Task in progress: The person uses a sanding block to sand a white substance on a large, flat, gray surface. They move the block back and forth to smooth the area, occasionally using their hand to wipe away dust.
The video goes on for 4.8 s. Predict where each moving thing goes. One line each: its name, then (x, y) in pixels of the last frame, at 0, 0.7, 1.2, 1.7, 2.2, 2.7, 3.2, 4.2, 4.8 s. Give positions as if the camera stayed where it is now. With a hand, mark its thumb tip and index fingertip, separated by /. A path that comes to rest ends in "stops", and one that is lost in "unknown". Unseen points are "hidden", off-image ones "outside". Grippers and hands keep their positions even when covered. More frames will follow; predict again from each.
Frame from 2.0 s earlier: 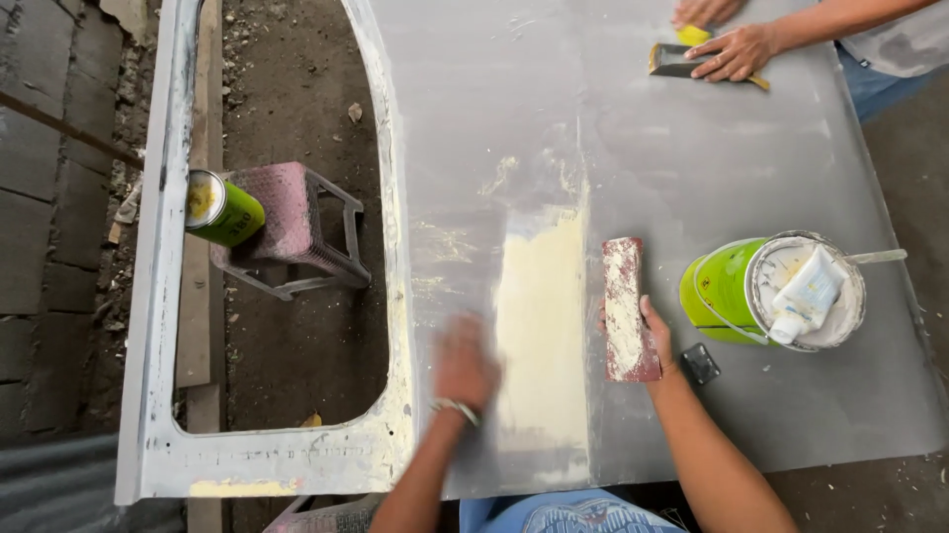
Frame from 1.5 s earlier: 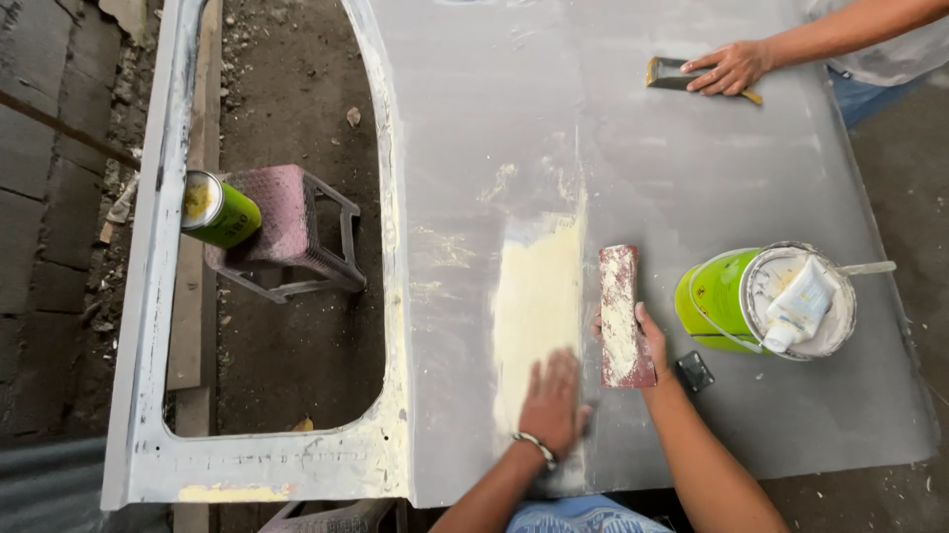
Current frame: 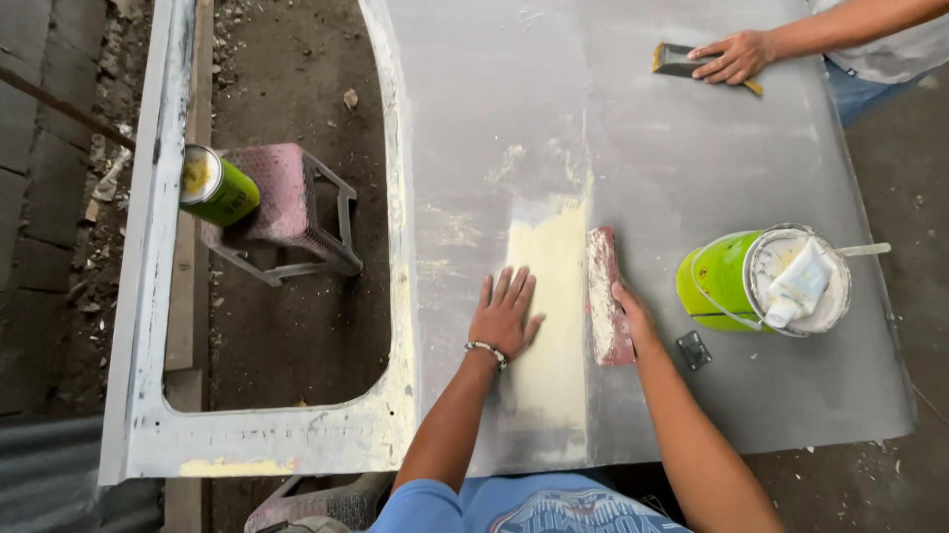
sanding block with reddish-brown sandpaper: (607, 296) (569, 298) (558, 300) (543, 305) (571, 304) (564, 304) (554, 275) (547, 261) (542, 260)
left hand: (540, 318)/(529, 279) (523, 304)/(519, 266) (513, 296)/(517, 264) (504, 321)/(509, 288) (504, 324)/(509, 293) (503, 322)/(508, 291) (502, 324)/(497, 289) (494, 318)/(485, 282) (495, 321)/(487, 284)
right hand: (617, 286)/(599, 281) (565, 292)/(583, 268) (544, 297)/(567, 268) (519, 282)/(555, 250) (575, 260)/(568, 242) (548, 271)/(559, 245) (525, 256)/(529, 226) (515, 236)/(522, 205) (514, 234)/(534, 200)

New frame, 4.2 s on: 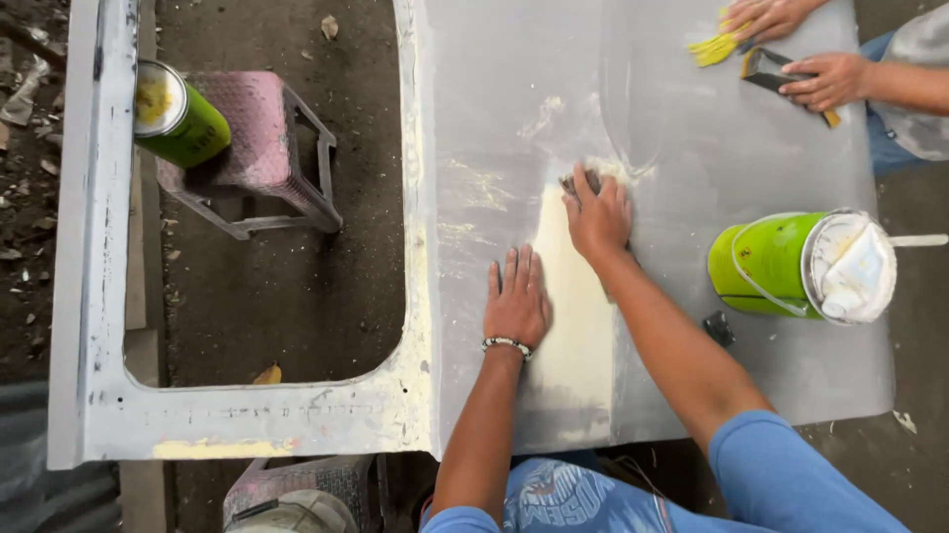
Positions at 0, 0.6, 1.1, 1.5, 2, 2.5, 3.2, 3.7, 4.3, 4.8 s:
sanding block with reddish-brown sandpaper: (596, 234) (590, 233) (597, 238) (597, 264) (600, 246) (619, 227) (608, 296) (605, 307) (604, 245) (581, 253)
right hand: (562, 206)/(572, 171) (561, 203)/(586, 167) (568, 206)/(589, 169) (563, 242)/(570, 209) (565, 221)/(575, 188) (574, 215)/(583, 177) (563, 288)/(565, 252) (561, 296)/(561, 259) (565, 224)/(581, 189) (559, 212)/(589, 182)

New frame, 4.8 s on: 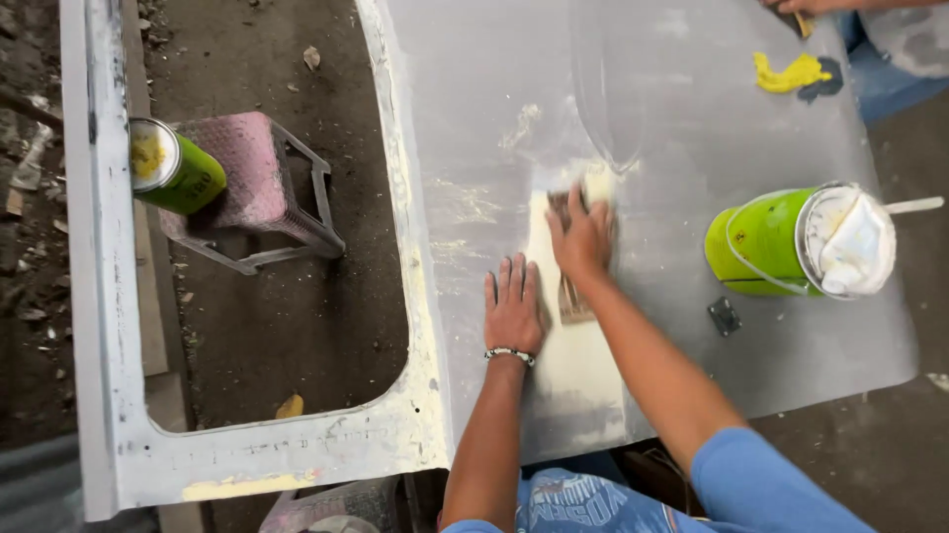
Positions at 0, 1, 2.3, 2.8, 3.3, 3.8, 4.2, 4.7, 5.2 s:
sanding block with reddish-brown sandpaper: (575, 256) (519, 321) (536, 308) (535, 306) (519, 261) (516, 222) (528, 247) (532, 222) (533, 260)
left hand: (535, 306)/(531, 266) (570, 305)/(566, 270) (572, 277)/(560, 246) (574, 270)/(561, 239) (560, 229)/(546, 199) (553, 201)/(538, 171) (570, 223)/(558, 193) (579, 200)/(568, 167) (575, 227)/(562, 193)
right hand: (548, 218)/(574, 185) (602, 239)/(610, 213) (605, 238)/(614, 210) (603, 238)/(612, 210) (597, 241)/(605, 212) (600, 238)/(608, 209) stops

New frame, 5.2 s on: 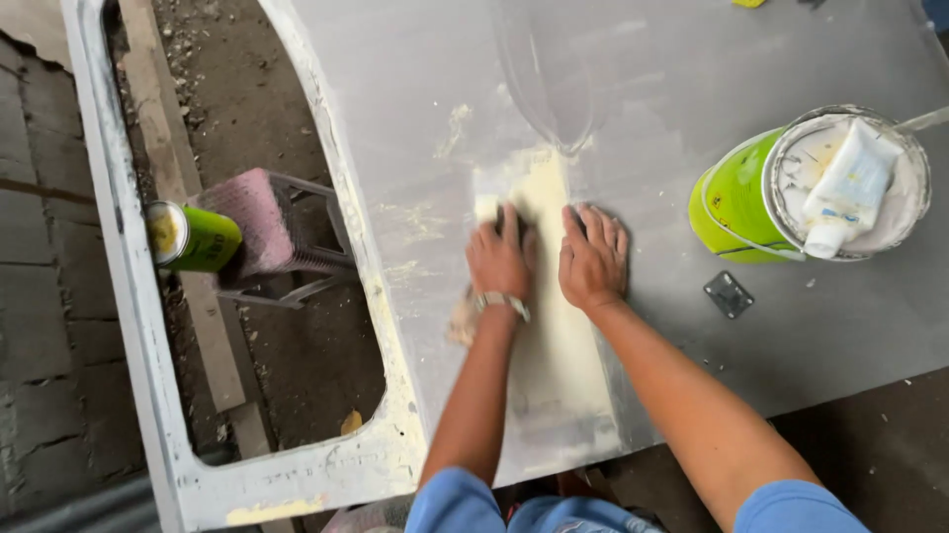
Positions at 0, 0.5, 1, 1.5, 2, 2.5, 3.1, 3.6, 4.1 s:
sanding block with reddish-brown sandpaper: (488, 278) (491, 301) (471, 241) (478, 272) (503, 285) (506, 254) hidden hidden hidden
left hand: (531, 233)/(507, 201) (530, 257)/(504, 224) (507, 210)/(470, 188) (507, 241)/(494, 199) (527, 259)/(497, 215) (515, 218)/(481, 178) (547, 236)/(493, 191) (529, 247)/(490, 207) (523, 279)/(495, 235)

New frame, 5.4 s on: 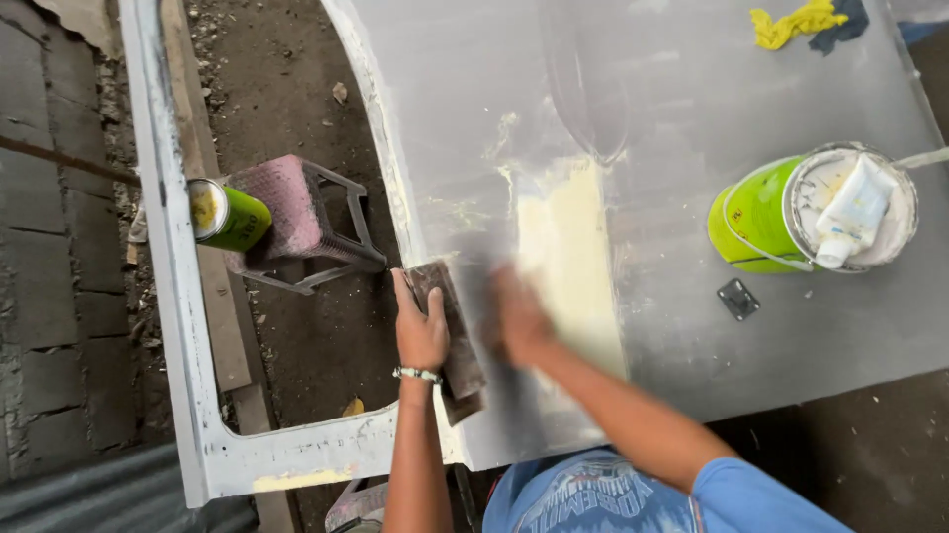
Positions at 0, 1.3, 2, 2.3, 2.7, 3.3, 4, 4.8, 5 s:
sanding block with reddish-brown sandpaper: (448, 341) (447, 430) (490, 399) (450, 416) (495, 412) (513, 413) (669, 375) (676, 309) (678, 302)
left hand: (433, 293)/(387, 271) (421, 376)/(418, 347) (461, 345)/(460, 322) (431, 358)/(442, 336) (472, 354)/(477, 337) (486, 360)/(494, 346) (641, 422)/(635, 379) (556, 172)/(503, 171) (611, 199)/(577, 166)
right hand: (513, 331)/(507, 273) (554, 220)/(570, 174) (530, 341)/(536, 306) (524, 369)/(532, 319) (482, 475)/(468, 440) (550, 415)/(546, 374) (658, 369)/(672, 330) (670, 297)/(660, 268) (675, 290)/(659, 270)

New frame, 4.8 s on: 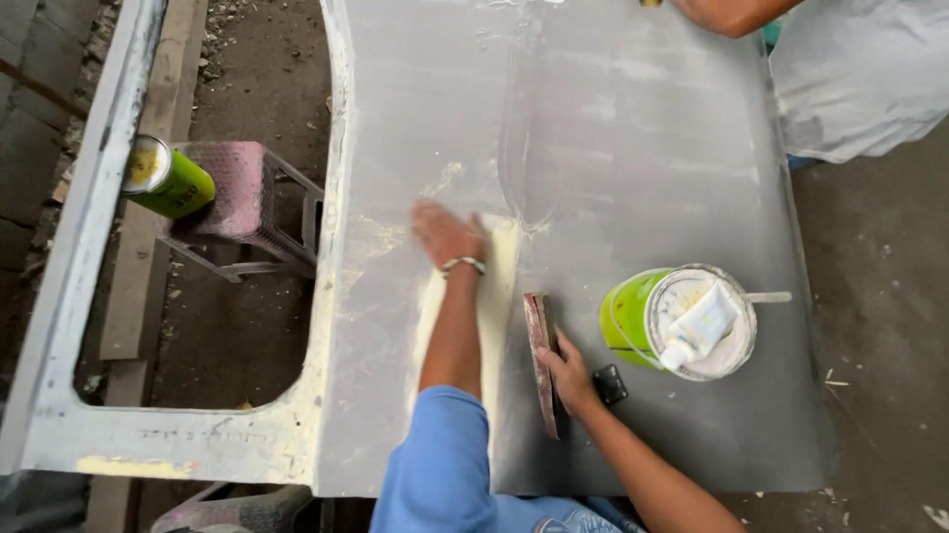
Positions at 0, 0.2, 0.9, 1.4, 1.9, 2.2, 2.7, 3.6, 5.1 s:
sanding block with reddish-brown sandpaper: (544, 364) (547, 357) (545, 350) (545, 343) (546, 338) (548, 343) (546, 339) (531, 344) (537, 334)
left hand: (472, 215)/(426, 202) (512, 252)/(490, 215) (533, 261)/(526, 220) (500, 314)/(476, 269) (528, 394)/(496, 349) (422, 389)/(389, 350) (530, 433)/(510, 386) (480, 346)/(470, 306) (503, 262)/(495, 224)
right hand: (540, 351)/(541, 324) (545, 346)/(540, 325) (543, 335)/(536, 318) (543, 330)/(535, 315) (546, 329)/(540, 312) (547, 331)/(540, 322) (546, 328)/(540, 321) (528, 332)/(529, 319) (533, 325)/(538, 317)

